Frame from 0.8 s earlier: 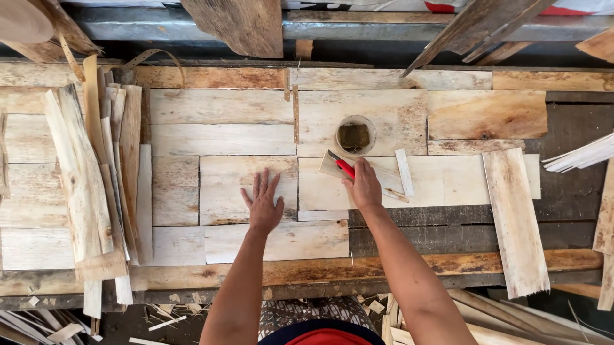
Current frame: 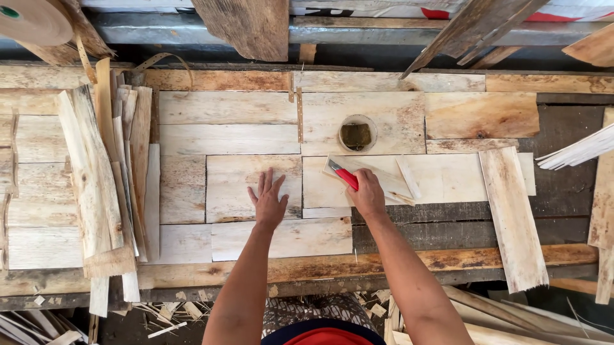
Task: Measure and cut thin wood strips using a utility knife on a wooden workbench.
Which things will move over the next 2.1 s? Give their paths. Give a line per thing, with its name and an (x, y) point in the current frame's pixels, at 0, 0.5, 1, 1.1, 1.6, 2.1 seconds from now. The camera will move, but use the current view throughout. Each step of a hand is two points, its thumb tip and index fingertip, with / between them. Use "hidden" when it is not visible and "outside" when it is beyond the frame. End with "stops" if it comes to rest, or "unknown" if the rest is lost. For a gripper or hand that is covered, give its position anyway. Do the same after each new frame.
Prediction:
red utility knife: (344, 174) (345, 173) (348, 176) (347, 176) (347, 181) (356, 155)
short pale wood veneer strip: (366, 180) (365, 180) (365, 179) (364, 180) (355, 189) (347, 185)
left hand: (286, 197)/(284, 176) (286, 198)/(284, 177) (286, 199)/(283, 178) (286, 199)/(283, 178) (292, 191)/(286, 172) (347, 193)/(349, 189)
right hand: (349, 185)/(355, 174) (346, 187)/(356, 174) (350, 188)/(359, 175) (351, 189)/(358, 174) (346, 197)/(350, 175) (351, 170)/(347, 172)

